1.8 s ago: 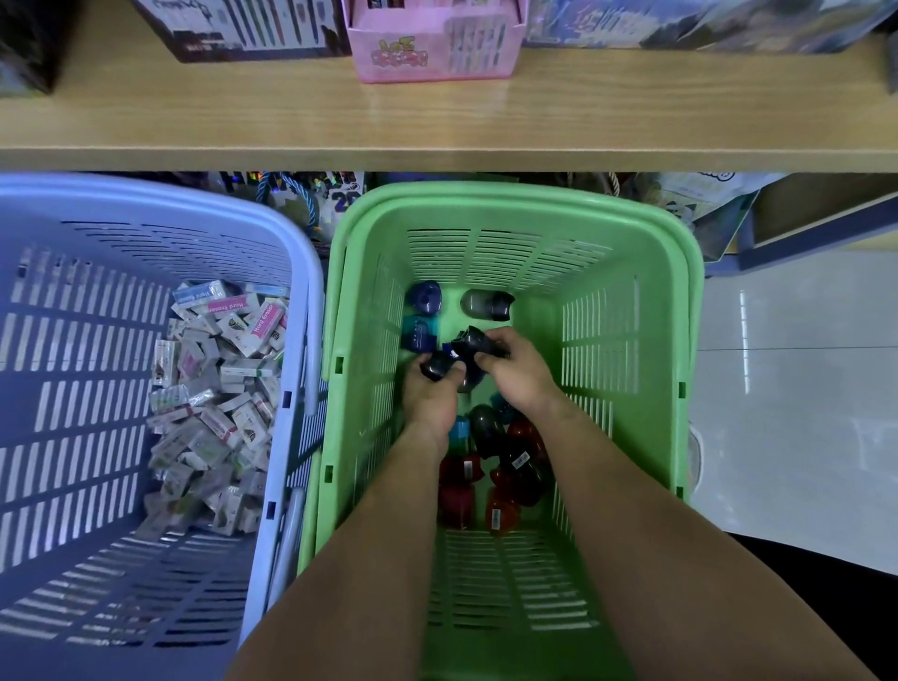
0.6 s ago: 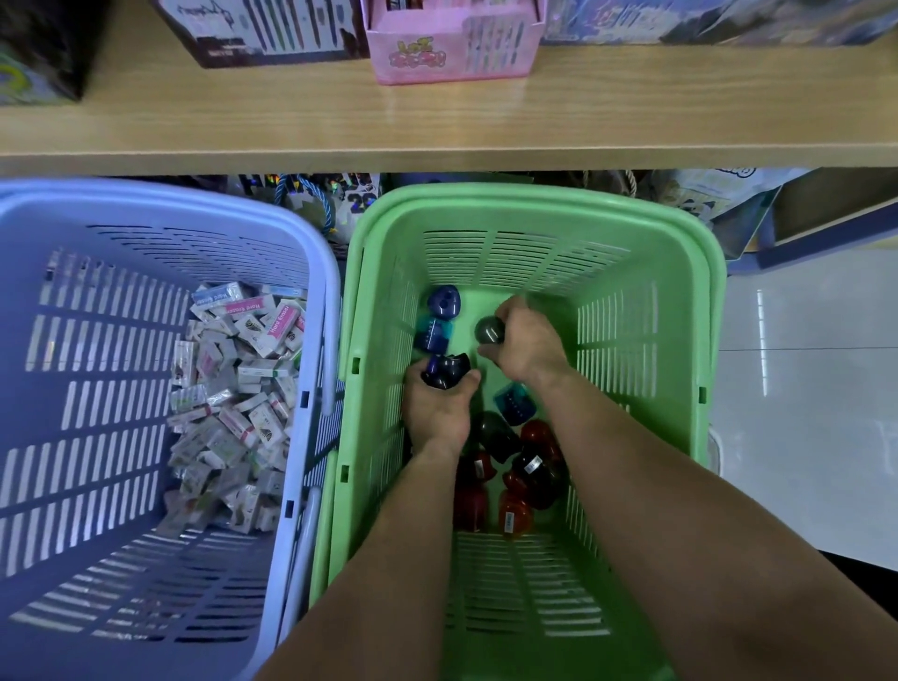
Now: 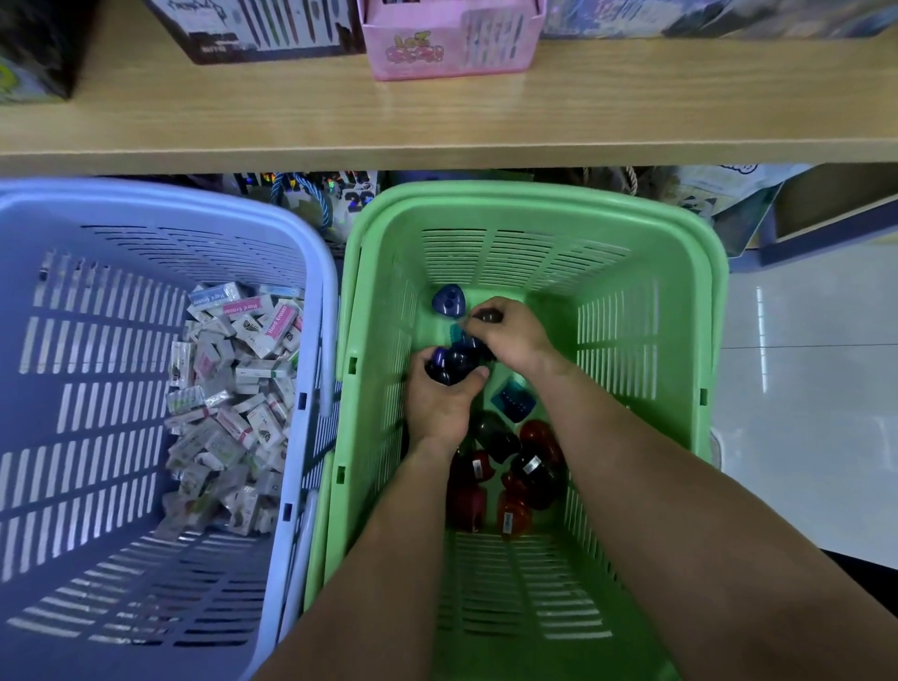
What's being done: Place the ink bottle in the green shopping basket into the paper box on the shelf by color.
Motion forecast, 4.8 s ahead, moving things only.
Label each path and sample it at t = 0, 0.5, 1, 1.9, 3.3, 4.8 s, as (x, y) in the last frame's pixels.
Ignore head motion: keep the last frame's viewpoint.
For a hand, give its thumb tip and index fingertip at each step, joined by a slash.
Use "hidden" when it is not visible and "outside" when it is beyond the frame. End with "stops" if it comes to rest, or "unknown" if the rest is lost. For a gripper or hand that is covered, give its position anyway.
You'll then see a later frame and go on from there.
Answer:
black ink bottle: (488, 317) (515, 347) (520, 356) hidden hidden hidden
navy-capped teal ink bottle: (467, 340) (502, 381) (499, 386) hidden hidden hidden
black ink bottle: (456, 364) (469, 378) (458, 355) hidden hidden hidden
blue ink bottle: (439, 359) (446, 376) (437, 358) hidden hidden hidden
left hand: (486, 371)/(451, 352) (491, 383)/(460, 374) (488, 360)/(458, 354) unknown
right hand: (458, 324)/(470, 320) (481, 355)/(510, 351) (498, 396)/(504, 365) unknown

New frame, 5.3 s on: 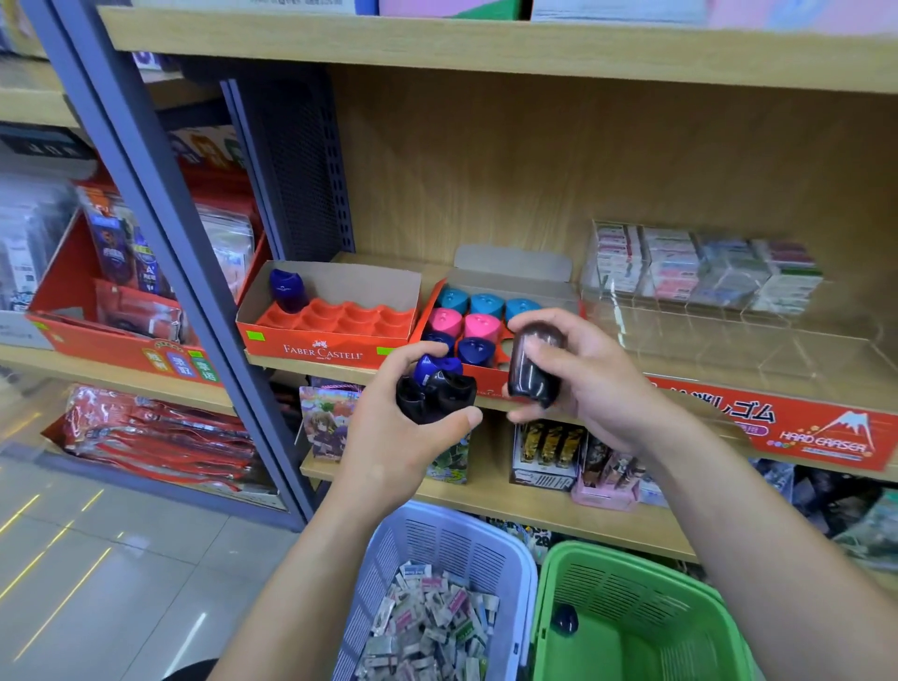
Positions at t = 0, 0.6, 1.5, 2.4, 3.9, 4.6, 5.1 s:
black ink bottle: (535, 364) (481, 339) (334, 290) (335, 295) (331, 287) stops
black ink bottle: (449, 395) (399, 388) (261, 349) (275, 348) (320, 312) stops
blue ink bottle: (438, 369) (387, 363) (239, 335) (259, 332) (262, 337) (280, 319) (293, 289)
black ink bottle: (413, 399) (361, 396) (210, 360) (224, 358) (210, 356) stops
left hand: (479, 416)/(450, 353) (430, 405)/(400, 344) (280, 351)/(237, 315) (294, 349)/(247, 312) (268, 346)/(232, 313) (276, 340)/(240, 316) (254, 364)/(226, 332)
right hand: (517, 346)/(506, 331) (497, 328)/(473, 320) (320, 284)/(313, 265) (322, 297)/(310, 267) (296, 300)/(303, 287) (275, 291)/(273, 297) (276, 283)/(286, 254)

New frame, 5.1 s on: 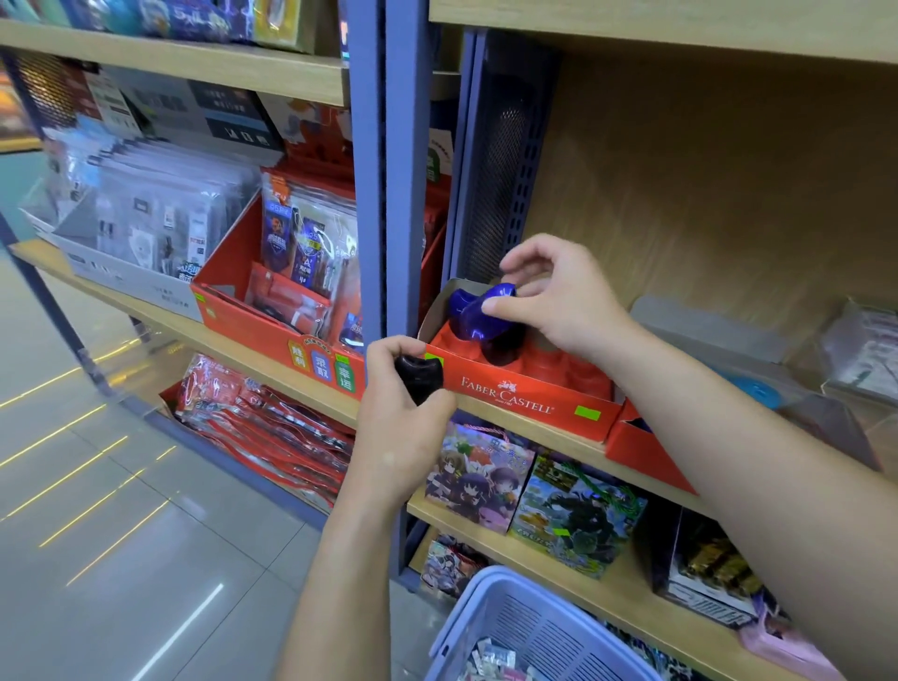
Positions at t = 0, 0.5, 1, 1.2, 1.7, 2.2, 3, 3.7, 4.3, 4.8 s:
blue ink bottle: (485, 315) (466, 323) (465, 319) (464, 317) (464, 317) (464, 317) hidden hidden hidden hidden
black ink bottle: (420, 376) (405, 364) (443, 345) (491, 321) (505, 341) (554, 363) hidden hidden hidden hidden
left hand: (445, 396)/(428, 353) (420, 382)/(394, 339) (452, 366)/(430, 328) (479, 373)/(460, 326) (484, 396)/(468, 346) (630, 561)/(630, 522) outside outside outside outside
right hand: (482, 306)/(499, 275) (449, 314)/(446, 293) (467, 322)/(454, 305) (513, 299)/(516, 285) (500, 336)/(495, 316) (694, 574)/(698, 549) outside outside outside outside

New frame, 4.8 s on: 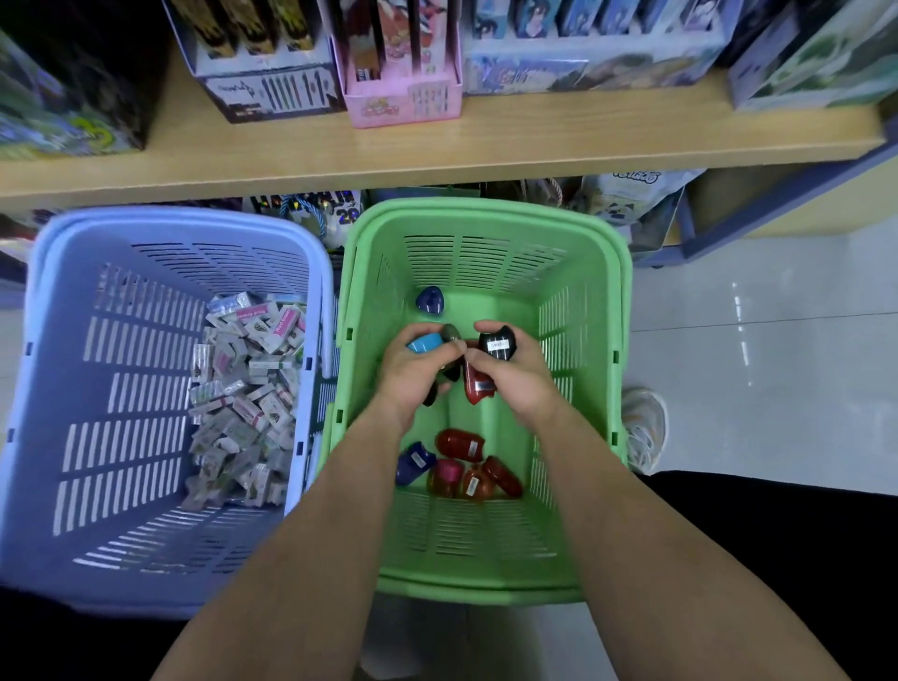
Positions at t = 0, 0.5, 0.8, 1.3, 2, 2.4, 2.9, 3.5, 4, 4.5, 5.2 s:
black ink bottle: (497, 344) (539, 248) (576, 223) (543, 261) (477, 288) (471, 283) (456, 277) (308, 260) hidden hidden hidden
red ink bottle: (478, 379) (470, 279) (441, 262) (420, 267) (385, 276) (375, 263) (328, 245) (160, 209) hidden hidden hidden
black ink bottle: (450, 351) (426, 310) (365, 282) (384, 318) (323, 238) hidden hidden hidden hidden hidden hidden
light-blue-capped ink bottle: (427, 344) (365, 288) (263, 277) (301, 291) (285, 289) (276, 279) (223, 260) outside hidden hidden hidden
black ink bottle: (429, 392) (373, 369) (300, 401) (344, 395) (324, 375) (312, 368) hidden hidden hidden hidden hidden
navy-capped teal ink bottle: (448, 376) (410, 386) (410, 386) (410, 386) (410, 386) (410, 386) (410, 386) (410, 386) (410, 386) hidden hidden
left hand: (464, 346)/(449, 329) (436, 301)/(431, 265) (380, 295)/(367, 227) (404, 287)/(389, 210) (381, 277)/(339, 180) (369, 266)/(354, 200) (334, 255)/(302, 182) (141, 229)/(70, 91) unknown
right hand: (466, 356)/(473, 329) (459, 261)/(470, 219) (456, 216)/(480, 184) (432, 239)/(478, 248) (396, 299)/(396, 261) (383, 292)/(397, 251) (374, 271)/(391, 259) (303, 226)/(336, 142) unknown

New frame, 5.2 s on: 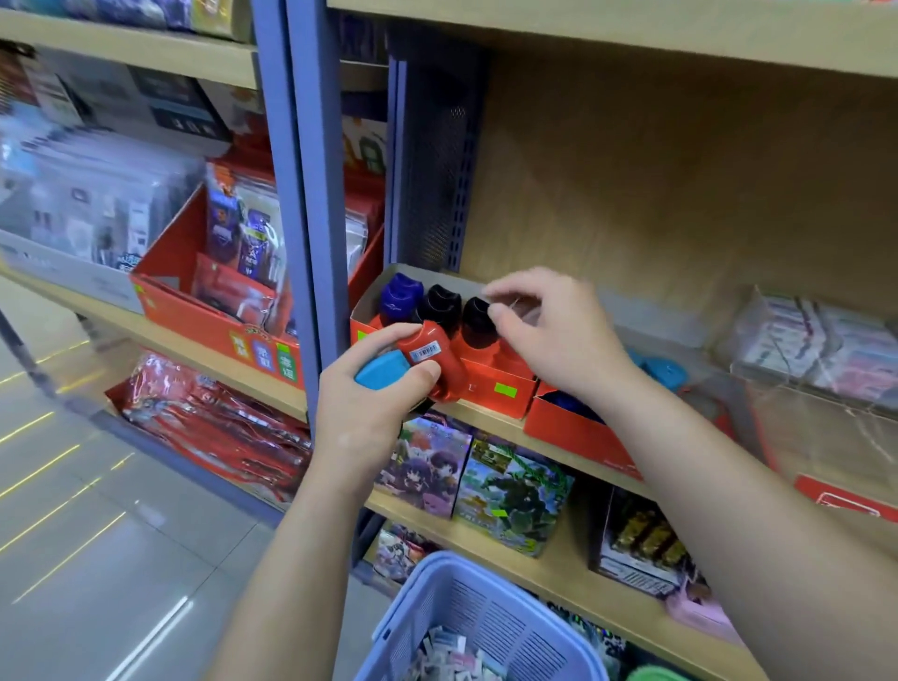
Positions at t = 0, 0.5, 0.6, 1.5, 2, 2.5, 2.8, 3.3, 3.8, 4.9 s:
red ink bottle: (434, 361) (482, 368) (501, 361) (528, 310) (524, 331) stops
black ink bottle: hidden hidden (452, 362) (465, 362) (463, 361) (463, 355) (474, 347) (498, 319) (475, 328) (500, 336)
light-blue-capped ink bottle: (382, 371) (412, 377) (406, 375) (428, 374) (426, 375) (418, 371) (415, 370) (415, 375) (395, 366) (676, 382)
left hand: (434, 364)/(423, 329) (466, 375)/(461, 339) (460, 370)/(452, 335) (479, 371)/(472, 336) (475, 374)/(470, 337) (470, 375)/(465, 327) (467, 373)/(454, 305) (463, 379)/(452, 332) (455, 370)/(420, 351) (606, 424)/(616, 380)
right hand: (495, 308)/(478, 292) (484, 388)/(467, 331) (497, 379)/(486, 325) (528, 312)/(537, 277) (522, 322)/(523, 300) (474, 380)/(465, 341) (491, 350)/(475, 330) (512, 305)/(485, 296) (487, 328)/(464, 298) (686, 388)/(675, 351)

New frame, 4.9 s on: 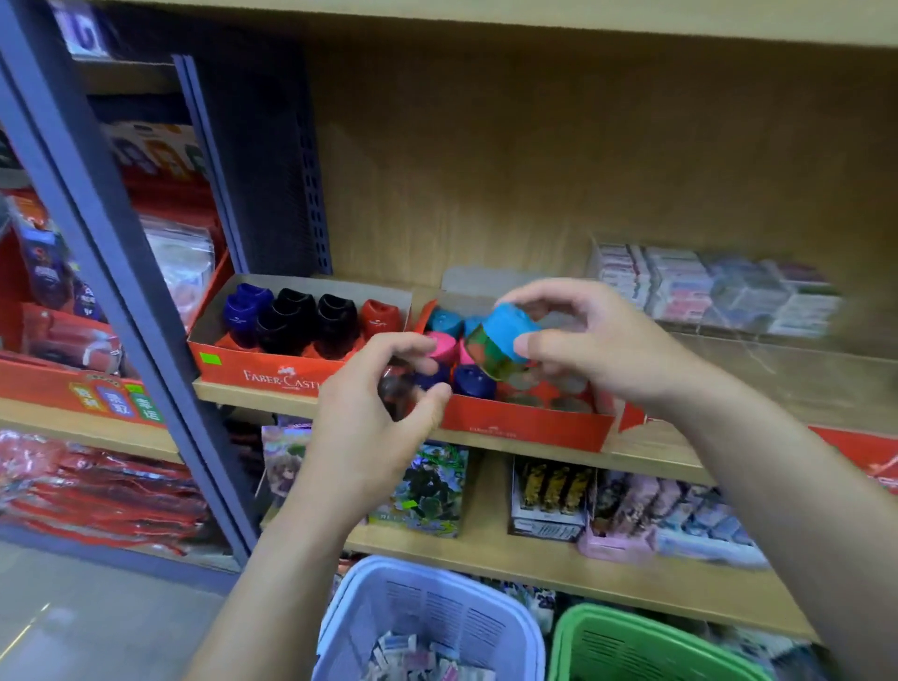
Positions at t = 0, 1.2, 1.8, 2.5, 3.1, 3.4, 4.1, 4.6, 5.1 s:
light-blue-capped ink bottle: (501, 340) (563, 339) (562, 345) (565, 346) hidden hidden (564, 345) stops
black ink bottle: (398, 392) hidden (411, 392) (436, 372) (473, 377) (484, 378) (334, 319) (319, 338) (328, 338)
left hand: (447, 394)/(441, 349) (409, 407)/(442, 363) (421, 409)/(426, 342) (449, 392)/(451, 336) (488, 395)/(448, 337) (482, 393)/(473, 341) (292, 404)/(281, 356) (287, 401)/(286, 359) outside
right hand: (510, 344)/(494, 311) (558, 343)/(556, 318) (560, 340)/(552, 326) (562, 344)/(545, 324) (497, 367)/(488, 354) (501, 385)/(490, 348) (339, 315)/(344, 294) (327, 343)/(318, 312) (618, 667)/(611, 639)

